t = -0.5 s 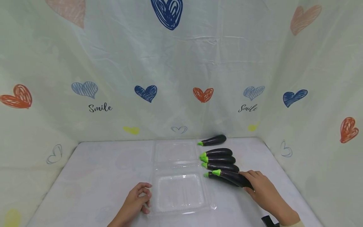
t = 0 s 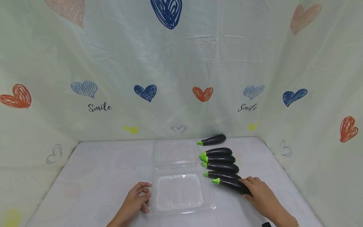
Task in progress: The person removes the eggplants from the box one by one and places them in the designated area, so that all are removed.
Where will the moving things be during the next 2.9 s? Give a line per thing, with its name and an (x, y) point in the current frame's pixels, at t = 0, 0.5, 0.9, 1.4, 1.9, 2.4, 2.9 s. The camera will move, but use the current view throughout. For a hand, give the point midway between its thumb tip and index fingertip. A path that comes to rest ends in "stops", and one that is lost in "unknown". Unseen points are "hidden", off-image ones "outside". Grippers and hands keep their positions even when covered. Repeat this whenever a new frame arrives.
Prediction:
dark purple eggplant: (233, 185) (228, 188) (225, 186) (224, 183) stops
right hand: (241, 192) (236, 193) (235, 192) (233, 188) stops

